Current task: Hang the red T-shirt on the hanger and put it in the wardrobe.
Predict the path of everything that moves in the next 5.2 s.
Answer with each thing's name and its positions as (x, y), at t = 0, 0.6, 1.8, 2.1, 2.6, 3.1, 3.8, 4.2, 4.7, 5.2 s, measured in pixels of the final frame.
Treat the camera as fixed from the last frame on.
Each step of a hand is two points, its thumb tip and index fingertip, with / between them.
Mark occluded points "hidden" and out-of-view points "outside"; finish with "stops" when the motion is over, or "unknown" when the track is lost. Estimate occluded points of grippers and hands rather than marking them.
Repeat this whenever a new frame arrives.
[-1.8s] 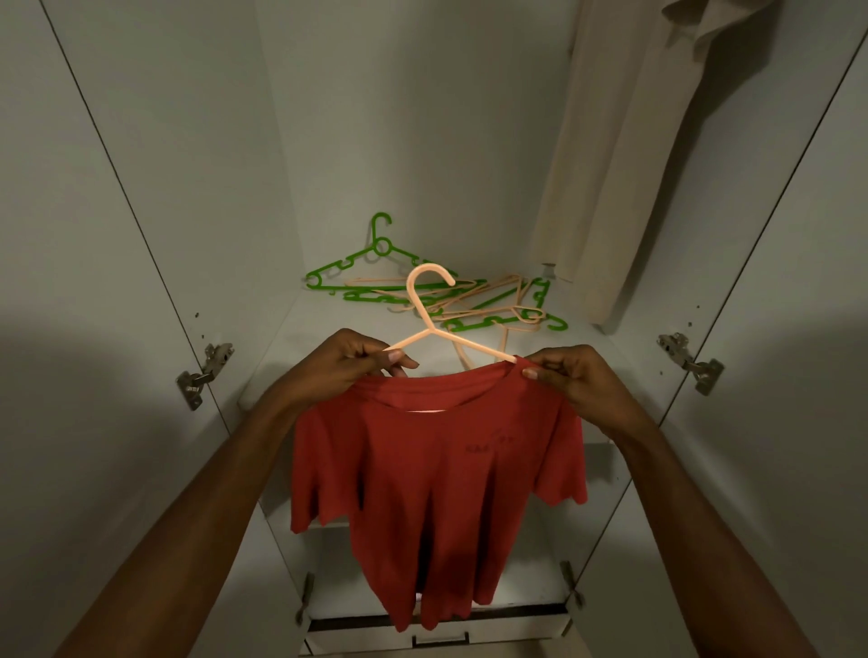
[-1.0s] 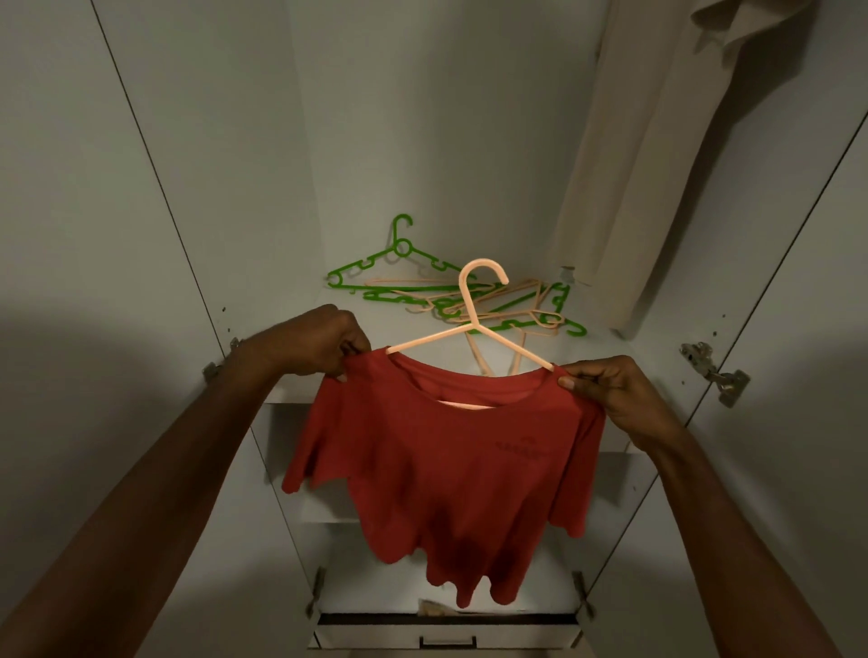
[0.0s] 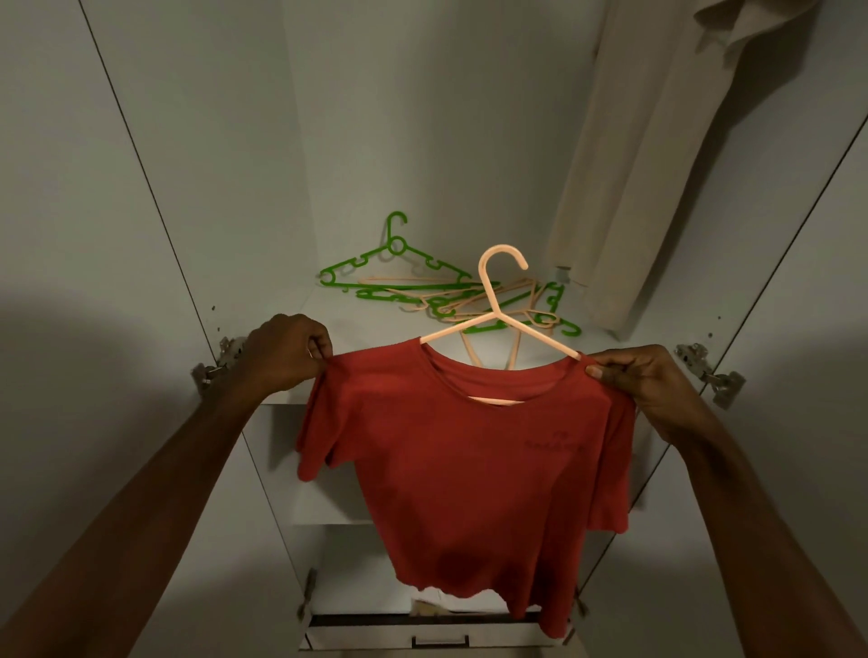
red T-shirt: (475, 475) (470, 464) (458, 447) (478, 440) (501, 354) (533, 197) (628, 17) outside outside outside
peach plastic hanger: (496, 319) (475, 320) (457, 270) (471, 257) (527, 122) outside outside outside outside outside
left hand: (320, 372)/(328, 365) (405, 349)/(404, 364) (388, 310)/(390, 328) (390, 330)/(402, 319) (407, 223)/(399, 221) (434, 113)/(426, 112) outside outside outside outside
right hand: (591, 370)/(578, 357) (572, 377)/(561, 365) (588, 343)/(574, 350) (619, 323)/(603, 335) (702, 220)/(681, 239) (785, 29)/(752, 56) outside outside outside outside

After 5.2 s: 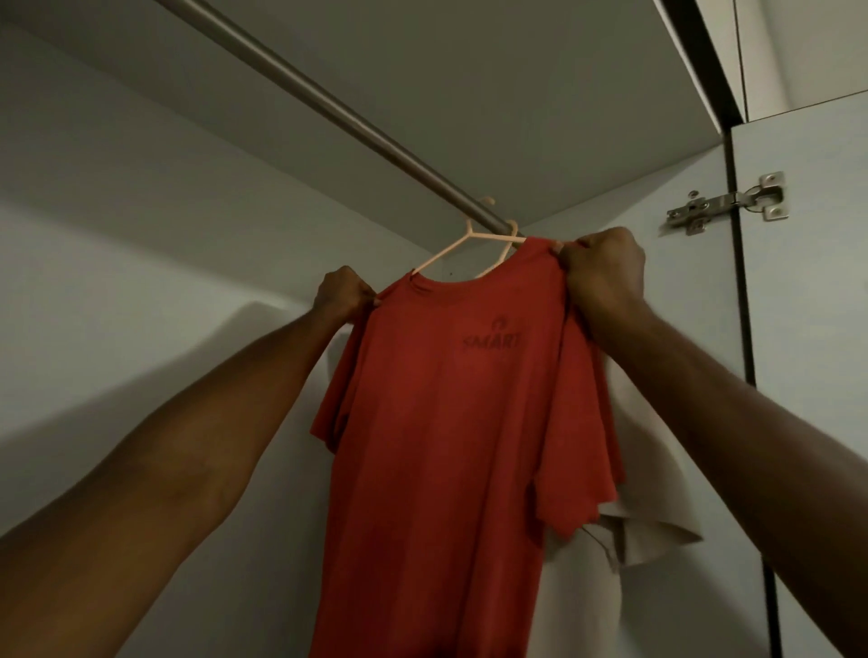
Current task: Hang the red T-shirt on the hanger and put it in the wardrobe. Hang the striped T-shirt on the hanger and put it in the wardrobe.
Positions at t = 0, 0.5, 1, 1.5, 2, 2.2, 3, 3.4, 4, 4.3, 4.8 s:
red T-shirt: (450, 454) (457, 459) (483, 477) (491, 472) (486, 482) (487, 494) outside outside hidden hidden hidden
peach plastic hanger: (471, 236) (475, 251) (494, 267) (494, 259) (495, 262) (498, 265) (597, 265) (597, 265) hidden hidden hidden
left hand: (378, 311)/(374, 307) (433, 285)/(439, 263) (465, 290)/(474, 264) (451, 292)/(448, 280) (451, 284)/(434, 281) (445, 290)/(421, 290) (374, 452)/(336, 412) outside unknown
right hand: (557, 246)/(569, 279) (561, 262)/(563, 291) (576, 282)/(581, 313) (579, 279)/(574, 306) (573, 311)/(603, 305) (578, 325)/(614, 301) (692, 488)/(673, 409) outside unknown

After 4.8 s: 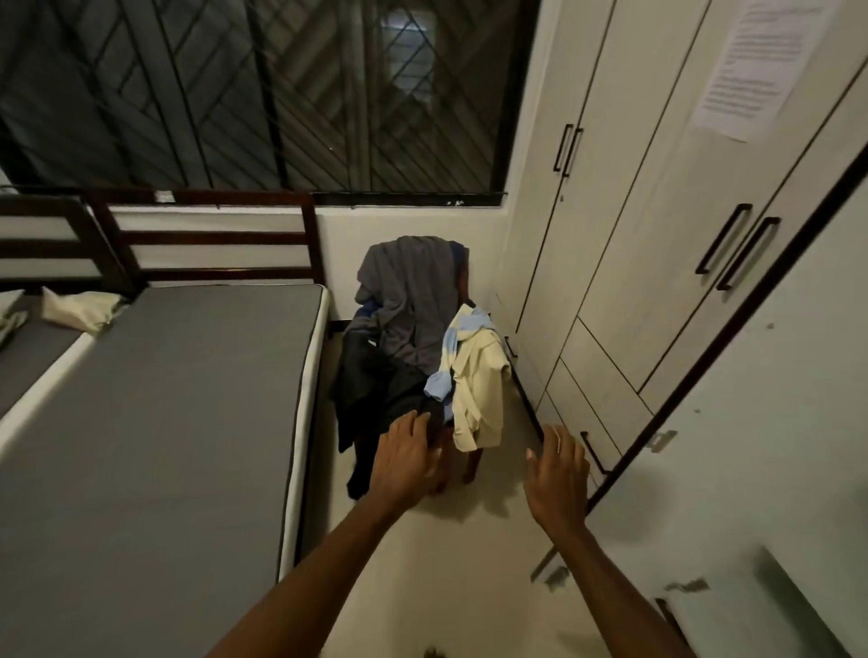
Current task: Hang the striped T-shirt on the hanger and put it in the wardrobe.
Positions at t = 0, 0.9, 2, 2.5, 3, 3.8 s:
blue and cream striped shirt: (453, 350) (453, 350) (458, 331) (463, 315) (470, 283) (460, 261)
left hand: (437, 446)/(423, 412) (412, 359)/(401, 345) (442, 323)/(435, 321) (461, 312)/(448, 312) (476, 268)/(468, 278) (458, 204)/(457, 215)
right hand: (530, 452)/(541, 432) (462, 376)/(472, 365) (470, 326)/(477, 314) (485, 308)/(486, 308) (487, 258)/(488, 258) (468, 279)/(486, 272)

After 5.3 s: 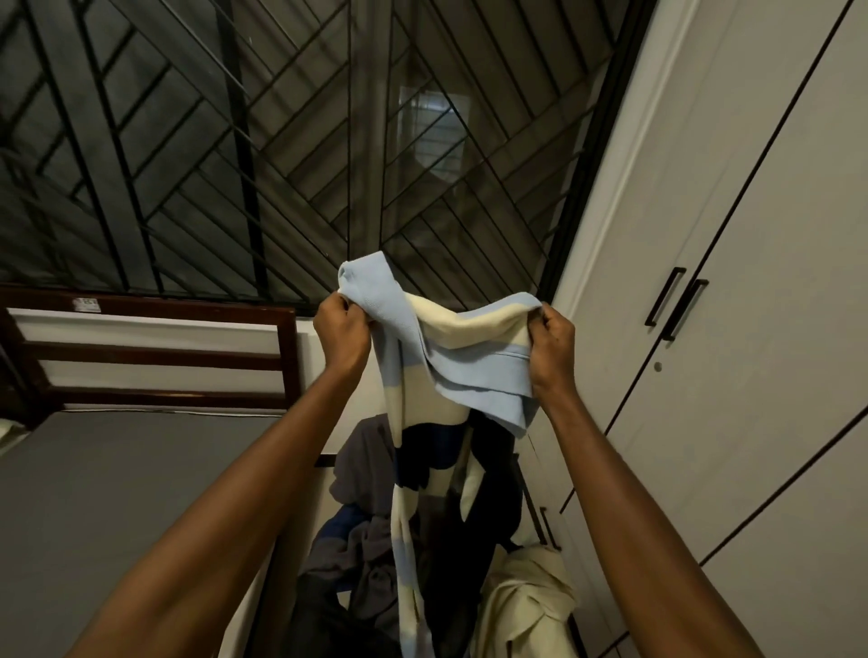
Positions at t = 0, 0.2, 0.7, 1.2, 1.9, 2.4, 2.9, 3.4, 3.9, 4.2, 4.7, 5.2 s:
blue and cream striped shirt: (441, 421) (427, 419) (421, 467) (411, 570) outside outside outside outside outside outside hidden hidden
left hand: (355, 302)/(365, 305) (347, 283)/(354, 280) (369, 438)/(355, 436) (360, 588)/(369, 592) (451, 630)/(459, 610) outside outside outside outside outside unknown
right hand: (531, 310)/(515, 316) (514, 286)/(496, 303) (506, 298)/(490, 302) (558, 392)/(540, 380) outside outside outside outside outside outside unknown

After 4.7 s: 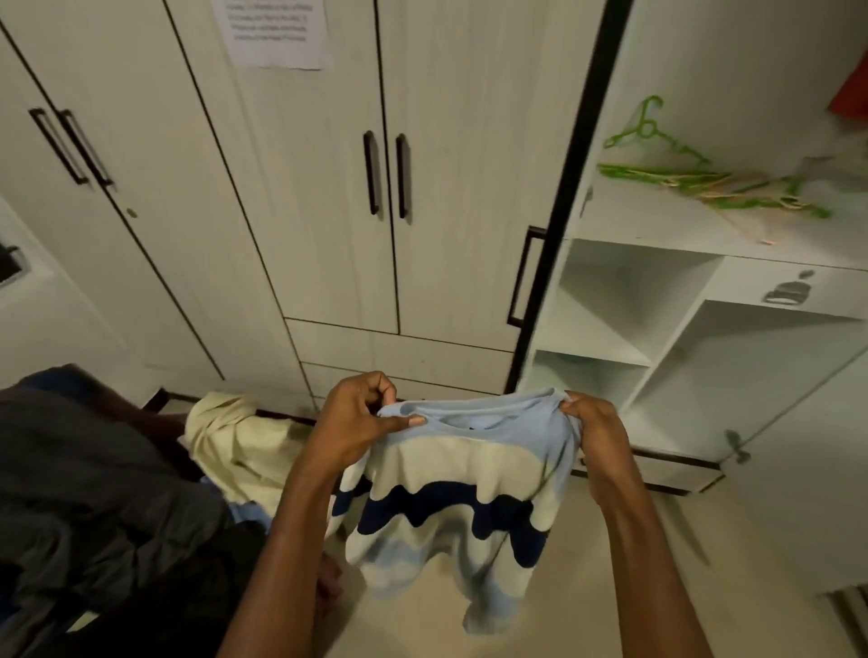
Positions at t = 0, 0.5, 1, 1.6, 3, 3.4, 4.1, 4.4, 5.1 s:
blue and cream striped shirt: (454, 495) (692, 471) (757, 405) (735, 285) (730, 240) (728, 238) (723, 248) (723, 250) (738, 228)
peach plastic hanger: hidden hidden hidden (802, 152) (771, 169) (765, 174) (786, 174) (791, 157) (829, 118)
left hand: (431, 417)/(397, 413) (651, 386)/(630, 400) (715, 305)/(700, 316) (730, 208)/(709, 223) (725, 171)/(716, 177) (720, 174)/(718, 176) (719, 174)/(699, 192) (722, 175)/(701, 193) (752, 151)/(757, 146)
right hand: (568, 404)/(556, 399) (766, 380)/(759, 397) (850, 323)/(844, 328) (827, 238)/(814, 239) (776, 205)/(788, 192) (768, 209)/(775, 198) (807, 196)/(804, 196) (819, 165)/(812, 165) (774, 195)/(776, 178)

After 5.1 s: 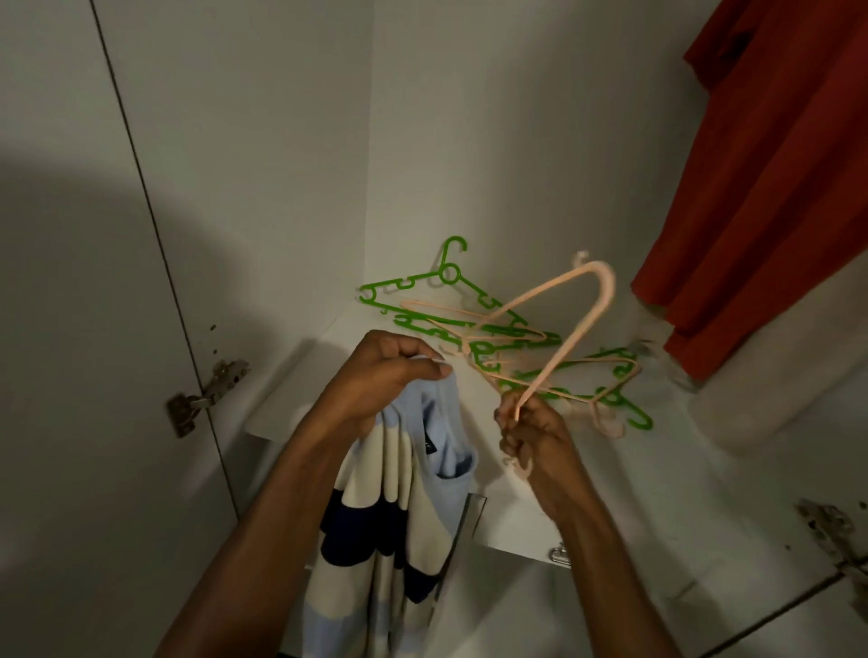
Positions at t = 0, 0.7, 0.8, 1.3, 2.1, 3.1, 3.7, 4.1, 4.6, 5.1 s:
blue and cream striped shirt: (387, 522) (385, 478) (411, 476) (480, 400) (466, 435) (439, 440) (452, 441) (445, 429) (445, 426) (451, 432)
peach plastic hanger: (536, 346) (587, 359) (652, 324) (665, 198) (548, 321) (475, 350) (449, 314) (453, 361) (445, 369) (481, 283)
left hand: (443, 372)/(444, 368) (395, 290)/(393, 278) (378, 351)/(377, 321) (358, 248)/(356, 243) (415, 342)/(410, 331) (449, 328)/(445, 330) (457, 350)/(453, 350) (463, 345)/(449, 341) (470, 346)/(461, 347) (457, 329)/(455, 331)
right hand: (505, 434)/(499, 412) (525, 424)/(552, 420) (574, 395)/(599, 389) (625, 279)/(634, 266) (551, 360)/(553, 358) (539, 385)/(507, 374) (498, 330)/(502, 328) (455, 411)/(427, 379) (457, 465)/(433, 422) (526, 287)/(513, 293)

